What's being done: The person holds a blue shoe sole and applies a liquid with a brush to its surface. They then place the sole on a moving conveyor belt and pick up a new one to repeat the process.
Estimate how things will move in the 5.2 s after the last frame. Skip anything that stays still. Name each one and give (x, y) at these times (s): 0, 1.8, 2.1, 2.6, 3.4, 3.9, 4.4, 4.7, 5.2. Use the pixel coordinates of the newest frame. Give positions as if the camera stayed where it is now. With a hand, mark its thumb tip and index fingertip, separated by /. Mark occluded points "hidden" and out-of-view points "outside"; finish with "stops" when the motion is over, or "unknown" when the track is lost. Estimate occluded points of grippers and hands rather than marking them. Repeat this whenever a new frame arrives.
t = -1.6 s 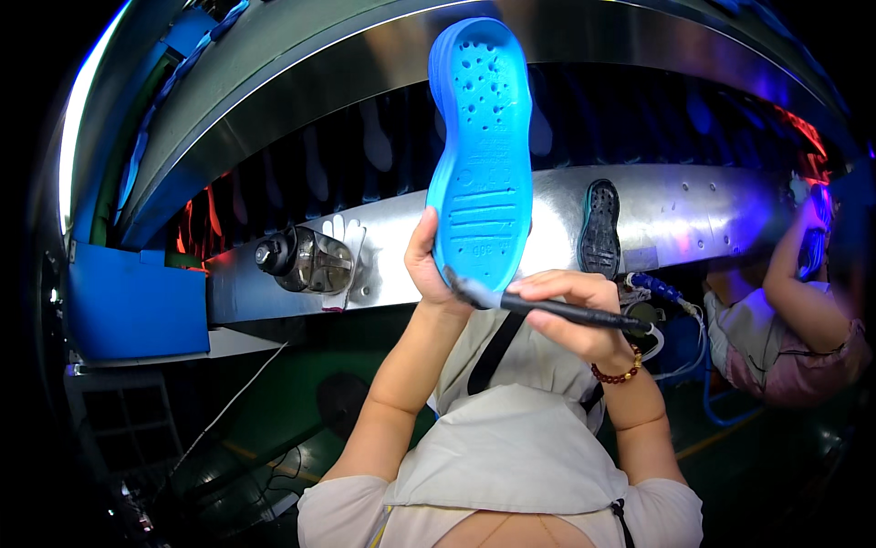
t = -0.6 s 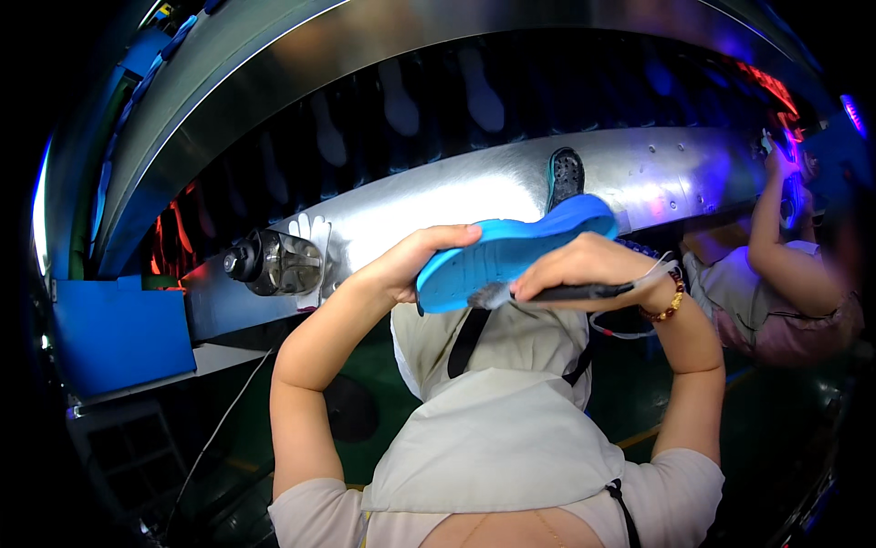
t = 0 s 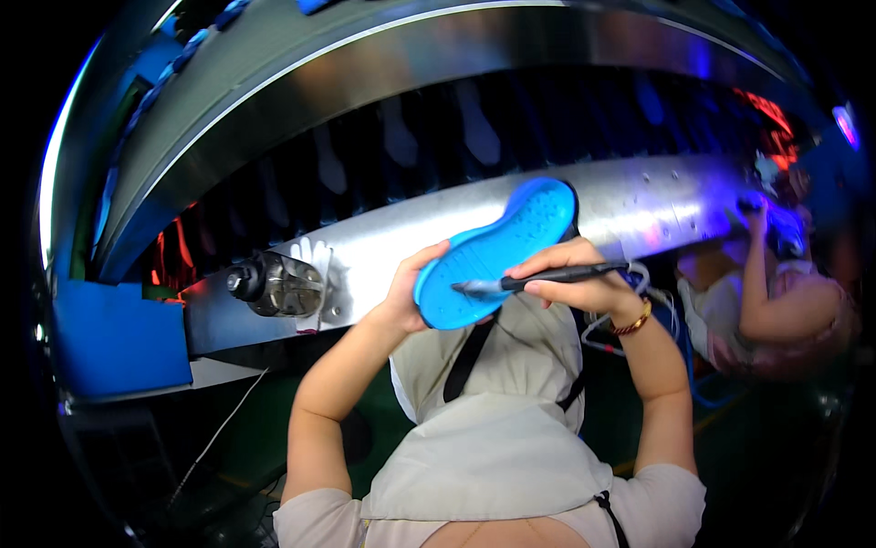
black-handled glue brush: (541, 278) (597, 257) (580, 245) (506, 242) (552, 251) (562, 278) (566, 303) (543, 305) (584, 318)
blue shoe sole: hidden (281, 122) (412, 241) (488, 253) (495, 257) (444, 220) (421, 207) (499, 188) (530, 267)
left hand: (447, 243)/(486, 247) (268, 230)/(304, 167) (360, 264)/(422, 224) (426, 235)/(492, 224) (422, 232)/(509, 222) (365, 224)/(464, 188) (336, 210)/(440, 165) (414, 229)/(483, 202) (483, 243)/(516, 250)
right hand: (538, 283)/(523, 270) (598, 258)/(592, 243) (579, 244)/(568, 227) (492, 246)/(488, 231) (538, 265)/(527, 249) (548, 309)/(538, 290) (553, 315)/(540, 298) (540, 317)/(528, 292) (568, 343)/(553, 329)

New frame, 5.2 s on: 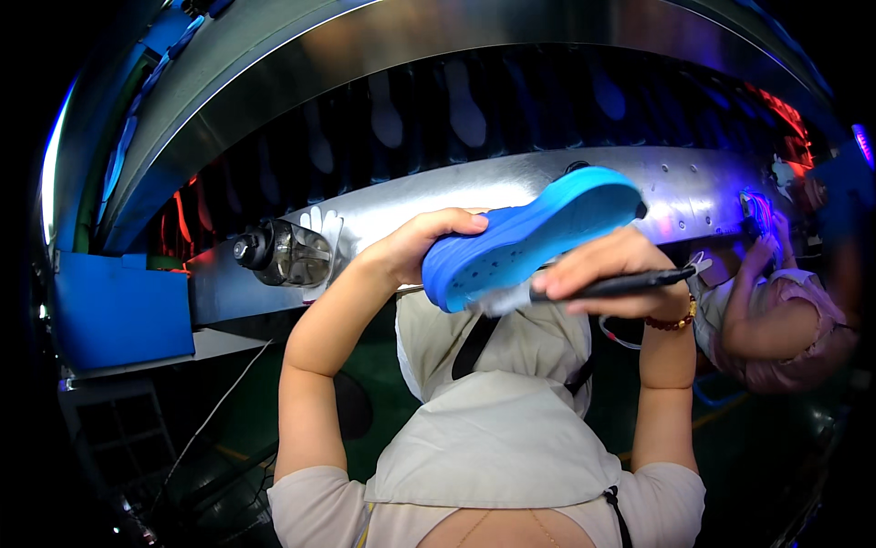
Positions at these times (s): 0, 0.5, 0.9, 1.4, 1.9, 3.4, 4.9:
black-handled glue brush: (582, 290) (591, 284) (581, 270) (548, 320) (547, 272) (552, 333) (554, 234)
blue shoe sole: (528, 237) (494, 247) (446, 213) (460, 215) (441, 197) (509, 183) (502, 203)
left hand: (481, 210)/(515, 220) (438, 212)/(473, 224) (375, 178)/(431, 179) (399, 180)/(468, 167) (357, 170)/(441, 140) (439, 170)/(497, 178) (438, 203)/(484, 203)
right hand: (564, 316)/(549, 300) (579, 299)/(566, 280) (575, 285)/(564, 260) (528, 315)/(518, 300) (543, 290)/(534, 272) (529, 351)/(519, 337) (539, 234)/(531, 225)

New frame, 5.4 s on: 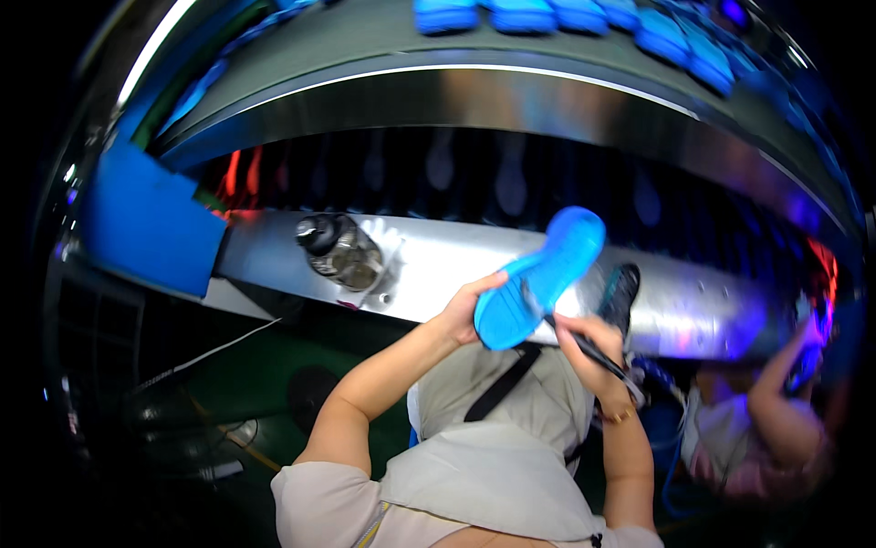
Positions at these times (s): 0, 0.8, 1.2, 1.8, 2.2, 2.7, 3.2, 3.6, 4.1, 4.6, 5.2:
black-handled glue brush: (571, 333) (611, 320) (622, 329) (600, 310) (595, 291) (622, 319) (602, 334) (607, 332) (609, 328) (629, 317) (627, 328)
blue shoe sole: (539, 278) (195, 84) (195, 84) hidden hidden hidden hidden hidden hidden hidden hidden
blue shoe sole: (446, 12) outside (408, 60) (529, 321) (555, 319) (560, 306) (559, 297) (568, 294) (568, 292) (570, 286) (568, 282)
left hand: (502, 272)/(528, 269) (437, 12)/outside (381, 76)/(379, 65) (478, 281)/(550, 299) (513, 281)/(569, 289) (519, 257)/(580, 280) (522, 246)/(573, 255) (527, 242)/(580, 255) (522, 242)/(576, 247) (518, 237)/(575, 238) (519, 237)/(581, 241)
right hand: (564, 332)/(562, 318) (624, 322)/(614, 313) (622, 338)/(626, 321) (604, 312)/(601, 299) (585, 291)/(585, 277) (600, 328)/(597, 311) (581, 336)/(577, 319) (588, 341)/(583, 323) (594, 334)/(589, 320) (605, 335)/(599, 317) (606, 348)/(603, 330)

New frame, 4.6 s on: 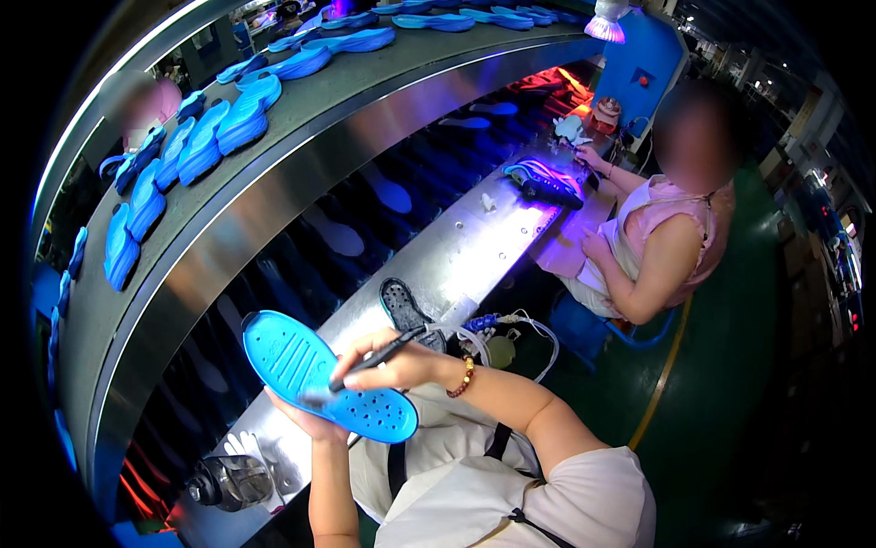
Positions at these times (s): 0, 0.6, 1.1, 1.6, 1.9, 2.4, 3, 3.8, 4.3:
black-handled glue brush: (361, 366) (369, 373) (395, 394) (394, 390) (392, 380) (393, 401) (408, 389) (378, 362) (362, 376)
blue shoe sole: (328, 377) (323, 378) (286, 376) (262, 375) (267, 368) (341, 353) (352, 393) (334, 395) (311, 399)
left hand: (262, 392)/(295, 347) (260, 393)/(297, 346) (238, 393)/(289, 334) (214, 401)/(256, 333) (218, 396)/(267, 329) (308, 388)/(340, 353) (323, 398)/(353, 387) (270, 382)/(324, 346) (247, 398)/(292, 349)
right hand: (357, 397)/(342, 390) (368, 403)/(354, 395) (392, 403)/(373, 394) (398, 393)/(382, 385) (397, 383)/(382, 377) (403, 416)/(384, 409) (419, 406)/(400, 408) (373, 377)/(359, 366) (364, 404)/(347, 395)

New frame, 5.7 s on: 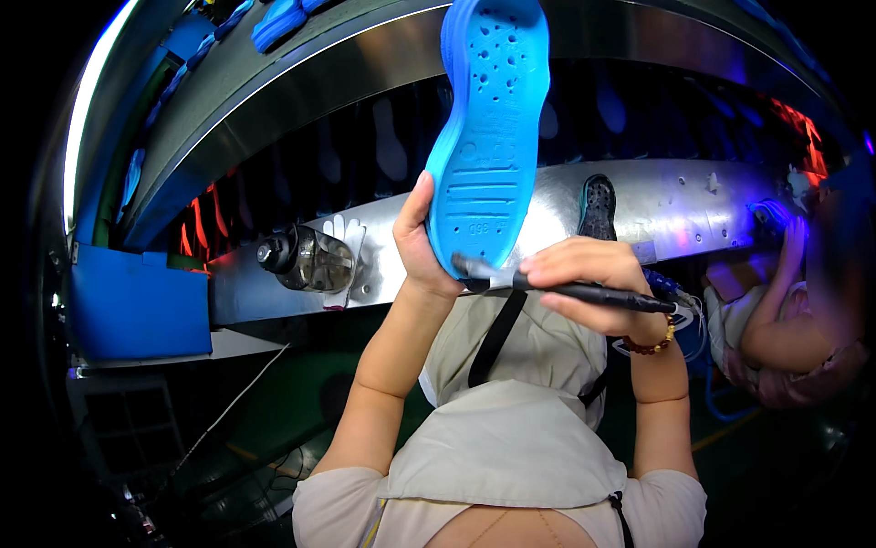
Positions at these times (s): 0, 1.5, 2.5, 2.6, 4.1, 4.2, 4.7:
black-handled glue brush: (558, 286) (610, 202) (613, 263) (612, 263) (619, 95) stops
blue shoe sole: (489, 140) (532, 221) (148, 145) stops
left hand: (420, 174)/(477, 152) (480, 204)/(525, 216) (178, 81)/(191, 65) (209, 42)/(216, 38) outside outside outside
right hand: (555, 290)/(547, 271) (602, 212)/(592, 201) (626, 261)/(609, 260) (630, 257)/(611, 260) (591, 84)/(629, 36) (587, 85)/(627, 38) (596, 87)/(639, 42)

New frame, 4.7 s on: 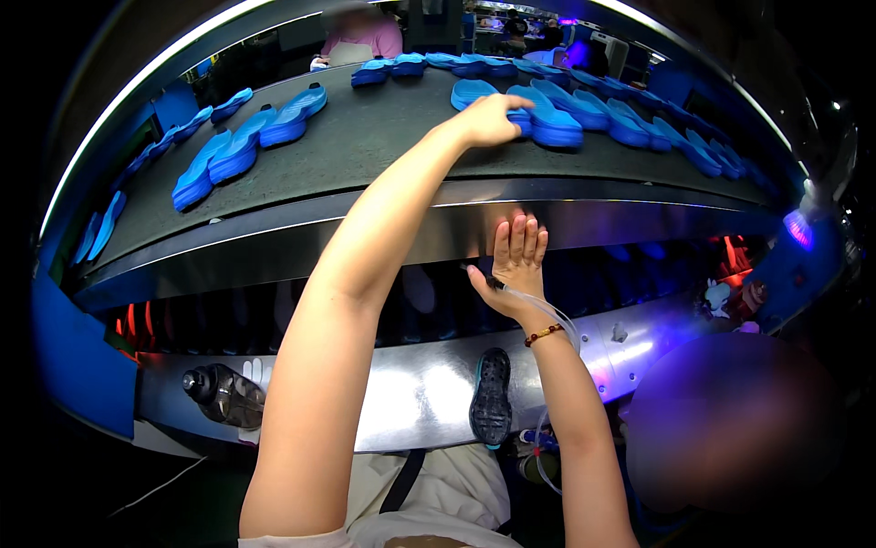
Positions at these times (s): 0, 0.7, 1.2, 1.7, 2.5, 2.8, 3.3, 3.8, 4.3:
black-handled glue brush: (493, 281) (487, 280) (485, 277) (487, 279) (513, 405) (464, 398) (430, 426) (440, 429) (453, 423)
blue shoe sole: (200, 171) (200, 171) (200, 171) (205, 178) (397, 434) (419, 430) (415, 411) (415, 424) (383, 394)
blue shoe sole: (241, 145) (243, 135) (377, 106) (398, 118) hidden hidden hidden hidden hidden
blue shoe sole: (293, 116) (288, 116) (440, 108) (453, 110) hidden hidden hidden hidden hidden
left hand: (512, 132)/(532, 110) (276, 147)/(264, 124) (433, 122)/(426, 106) (187, 184)/(180, 177) (372, 418)/(413, 421) (364, 396)/(439, 404) (370, 386)/(422, 381) (361, 386)/(427, 384) (315, 386)/(397, 361)
right hand: (471, 270)/(507, 223) (465, 268)/(501, 220) (467, 266)/(501, 219) (467, 268)/(495, 212) (512, 408)/(508, 393) (462, 399)/(458, 385) (417, 424)/(415, 410) (422, 434)/(416, 415) (440, 440)/(434, 422)

